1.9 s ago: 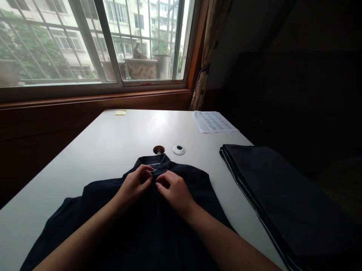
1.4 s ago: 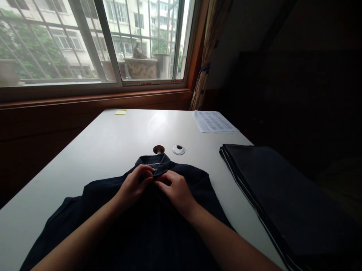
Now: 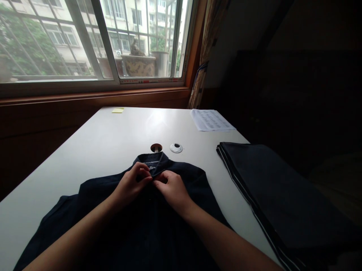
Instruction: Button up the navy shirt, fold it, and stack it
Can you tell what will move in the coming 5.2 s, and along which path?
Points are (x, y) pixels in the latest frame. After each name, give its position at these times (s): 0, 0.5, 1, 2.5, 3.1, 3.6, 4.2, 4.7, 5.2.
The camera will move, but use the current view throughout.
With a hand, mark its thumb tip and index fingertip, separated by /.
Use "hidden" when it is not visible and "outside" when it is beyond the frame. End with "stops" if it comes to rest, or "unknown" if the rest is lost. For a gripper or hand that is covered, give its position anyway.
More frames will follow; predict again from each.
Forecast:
left hand: (151, 177)/(148, 172) (153, 177)/(147, 169) (153, 179)/(150, 172) (151, 178)/(146, 175) (151, 179)/(142, 177) (152, 178)/(147, 174) (151, 178)/(150, 169) (151, 179)/(151, 172) (151, 177)/(149, 173)
right hand: (155, 182)/(155, 183) (155, 182)/(155, 183) (156, 182)/(156, 184) (156, 179)/(153, 178) (156, 179)/(151, 176) (157, 178)/(153, 178) (155, 182)/(154, 181) (155, 183)/(153, 182) (156, 179)/(153, 177)

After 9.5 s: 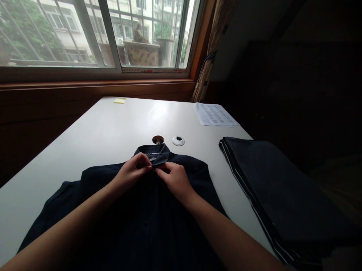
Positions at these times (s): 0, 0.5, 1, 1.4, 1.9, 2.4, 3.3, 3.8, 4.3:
left hand: (152, 167)/(149, 166) (153, 166)/(149, 163) (152, 166)/(153, 163) (151, 167)/(153, 163) (152, 164)/(151, 160) (147, 161)/(151, 160) (144, 162)/(149, 161) stops
right hand: (157, 170)/(154, 168) (157, 168)/(153, 166) (158, 171)/(153, 168) (157, 172)/(153, 168) (160, 170)/(155, 167) (163, 167)/(160, 155) (155, 174)/(150, 168) (155, 176)/(150, 168) (155, 176)/(154, 170)

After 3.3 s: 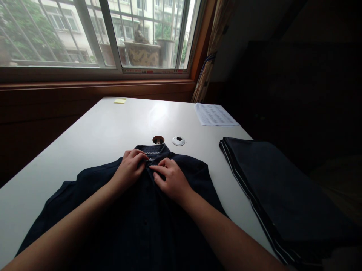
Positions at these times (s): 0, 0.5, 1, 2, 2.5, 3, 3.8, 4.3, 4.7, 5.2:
navy button-up shirt: (148, 212) (148, 212) (148, 212) (148, 212) (148, 212) (148, 213) (145, 217) (143, 227) stops
left hand: (145, 162)/(149, 161) (143, 162)/(149, 161) (144, 164)/(145, 163) (145, 161)/(145, 158) (145, 161)/(146, 160) (139, 158)/(145, 156) (142, 161)/(148, 160) (138, 178)/(145, 178) (144, 190)/(146, 191) (144, 189)/(141, 192)
right hand: (155, 174)/(150, 167) (156, 176)/(151, 168) (155, 176)/(154, 170) (152, 178)/(151, 167) (152, 180)/(151, 166) (152, 180)/(150, 167) (160, 171)/(156, 171) (159, 171)/(156, 172) (159, 171)/(156, 171) (155, 195)/(158, 189)

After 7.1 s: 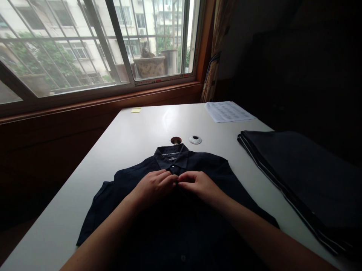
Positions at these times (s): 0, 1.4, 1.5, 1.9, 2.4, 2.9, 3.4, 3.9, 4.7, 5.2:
left hand: (174, 184)/(177, 181) (173, 185)/(173, 185) (173, 185)/(172, 185) (171, 184)/(170, 186) (172, 185)/(172, 185) (173, 185)/(176, 183) stops
right hand: (179, 184)/(176, 183) (180, 184)/(179, 186) (180, 184)/(179, 186) (179, 187)/(177, 186) (179, 187)/(177, 187) (179, 187)/(181, 191) (182, 182)/(181, 187) (180, 186)/(181, 185) (181, 182)/(177, 181) (182, 183)/(176, 180)

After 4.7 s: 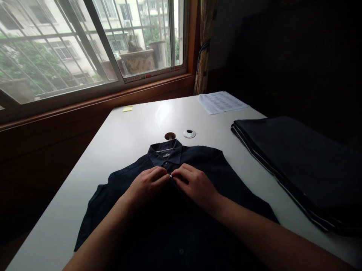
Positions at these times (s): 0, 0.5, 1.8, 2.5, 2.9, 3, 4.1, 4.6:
left hand: (167, 181)/(170, 179) (165, 181)/(169, 179) (164, 181)/(168, 180) (164, 185)/(170, 183) (163, 184)/(167, 185) (162, 183)/(168, 182) (160, 178)/(172, 172) (161, 181)/(173, 177)
right hand: (176, 178)/(172, 177) (176, 179)/(170, 177) (176, 181)/(173, 182) (174, 184)/(174, 181) stops

